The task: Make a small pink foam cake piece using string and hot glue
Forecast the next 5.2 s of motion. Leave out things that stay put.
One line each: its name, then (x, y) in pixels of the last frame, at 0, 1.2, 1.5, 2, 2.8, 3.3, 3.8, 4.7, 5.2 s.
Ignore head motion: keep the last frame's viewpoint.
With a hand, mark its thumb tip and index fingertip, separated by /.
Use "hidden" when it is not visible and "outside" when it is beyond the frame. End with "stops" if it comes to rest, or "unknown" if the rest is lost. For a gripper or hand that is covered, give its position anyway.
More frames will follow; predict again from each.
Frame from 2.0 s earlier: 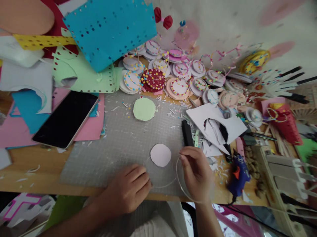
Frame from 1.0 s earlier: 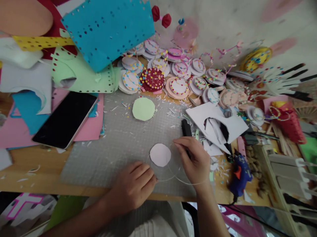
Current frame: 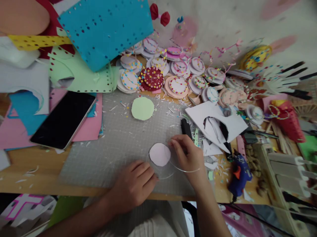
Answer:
pale pink foam disc: (159, 154) (159, 154) (159, 154) (161, 159) (162, 160) (159, 165) (156, 185) (142, 150) (140, 166)
thin white string: (174, 167) (174, 167) (174, 167) (173, 167) (168, 183) (190, 214) (199, 211) (205, 203) (196, 197)
left hand: (157, 178)/(156, 179) (157, 178)/(156, 178) (156, 177)/(157, 178) (152, 179)/(157, 175) (147, 177)/(157, 141) (145, 196)/(162, 151) (152, 205)/(166, 172) (139, 145)/(139, 147) (127, 167)/(144, 152)
right hand: (174, 141)/(172, 142) (174, 143)/(171, 145) (173, 143)/(171, 145) (172, 144)/(170, 146) (180, 153)/(175, 155) (193, 155)/(188, 160) (226, 157)/(222, 157) (218, 175)/(214, 173) (210, 171)/(207, 168)

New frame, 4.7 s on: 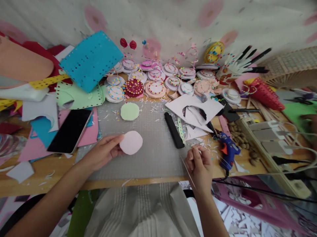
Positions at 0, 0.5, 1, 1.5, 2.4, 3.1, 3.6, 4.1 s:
pale pink foam disc: (131, 142) (129, 152) (130, 159) (132, 162) (135, 169) (132, 164) (133, 170) (139, 172)
thin white string: (188, 173) (181, 171) (151, 193) (150, 194) (150, 194) (152, 193) (154, 191) (157, 184)
left hand: (126, 137)/(128, 140) (115, 150)/(132, 143) (132, 173)/(126, 147) (135, 178)/(126, 151) (136, 182)/(128, 158) (134, 176)/(125, 153) (135, 181)/(126, 159) (141, 186)/(132, 162)
right hand: (194, 148)/(193, 148) (188, 146)/(188, 146) (163, 144)/(162, 146) (161, 144)/(160, 146) (164, 143)/(163, 143) (163, 141)/(162, 144) (163, 140)/(163, 142) (165, 138)/(164, 139)

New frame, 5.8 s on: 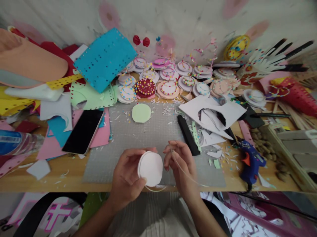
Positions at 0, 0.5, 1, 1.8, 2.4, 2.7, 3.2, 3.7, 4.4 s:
thin white string: (179, 166) (167, 184) (163, 195) (169, 179) (174, 184) (175, 184) (168, 189) (167, 205) (155, 186)
left hand: (147, 178)/(144, 154) (142, 178)/(141, 151) (143, 185)/(143, 155) (145, 169)/(148, 155) (148, 168)/(148, 167) (147, 163)/(145, 166) (151, 164)/(146, 160) (155, 165)/(145, 165) (153, 161)/(145, 161)
right hand: (174, 151)/(171, 145) (155, 185)/(152, 186) (148, 205)/(148, 173) (148, 182)/(149, 165) (149, 181)/(152, 178) (149, 180)/(150, 177) (150, 176)/(150, 173) (152, 175)/(150, 172) (149, 178)/(146, 173)

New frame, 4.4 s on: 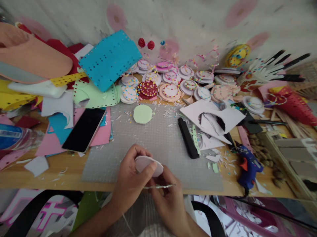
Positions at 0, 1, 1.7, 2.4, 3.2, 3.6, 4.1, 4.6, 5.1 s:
pale pink foam disc: (149, 165) (154, 166) (153, 157) (147, 169) (147, 166) (146, 165) (152, 167) (148, 160) (116, 153)
thin white string: (155, 187) (165, 184) (165, 181) (168, 170) (156, 178) (152, 178) (151, 201) (150, 183) (124, 178)
left hand: (153, 162)/(145, 161) (145, 160)/(149, 160) (143, 158)/(146, 169) (139, 160)/(141, 172) (140, 159)/(143, 166) (141, 158)/(142, 167) (141, 163)/(144, 169) (136, 155)/(138, 162) (107, 153)/(108, 152)
right hand: (148, 178)/(146, 173) (148, 177)/(147, 171) (152, 178)/(149, 165) (161, 165)/(157, 171) (158, 165)/(157, 170) (159, 163)/(156, 171) (160, 164)/(161, 178) (164, 157)/(159, 169) (168, 177)/(165, 159)

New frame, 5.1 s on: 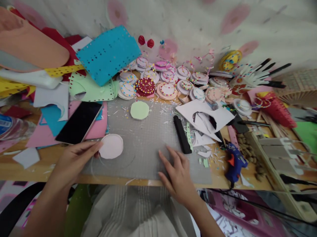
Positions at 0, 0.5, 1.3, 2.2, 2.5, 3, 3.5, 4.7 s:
pale pink foam disc: (111, 146) (85, 152) (87, 158) (85, 151) (89, 152) (87, 151) (84, 153) (90, 153)
thin white string: (119, 170) (96, 178) (100, 187) (99, 177) (102, 178) (101, 178) (98, 180) (103, 180)
left hand: (103, 146)/(103, 145) (72, 152)/(70, 152) (78, 158)/(74, 157) (70, 154)/(69, 150) (75, 153)/(75, 151) (71, 153)/(71, 149) (69, 154)/(69, 150) (76, 154)/(74, 150)
right hand: (161, 171)/(159, 153) (157, 173)/(154, 158) (160, 173)/(155, 163) (156, 157)/(156, 157) (151, 157)/(151, 160) (163, 164)/(152, 159) (159, 162)/(152, 160) (156, 155)/(155, 159)

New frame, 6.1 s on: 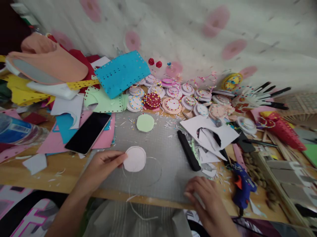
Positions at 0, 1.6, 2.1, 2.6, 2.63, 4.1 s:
pale pink foam disc: (135, 159) (171, 169) (162, 168) (153, 177) (154, 179) (153, 168)
thin white string: (144, 188) (174, 195) (172, 201) (158, 213) (161, 217) (164, 183)
left hand: (128, 156)/(127, 160) (158, 172)/(159, 170) (154, 166)/(153, 165) (149, 171)/(148, 168) (150, 173)/(149, 170) (146, 169)/(152, 162)
right hand: (186, 191)/(185, 195) (188, 170)/(187, 173) (175, 170)/(175, 178) (186, 171)/(183, 187) (182, 172)/(179, 185) (171, 181)/(167, 184)

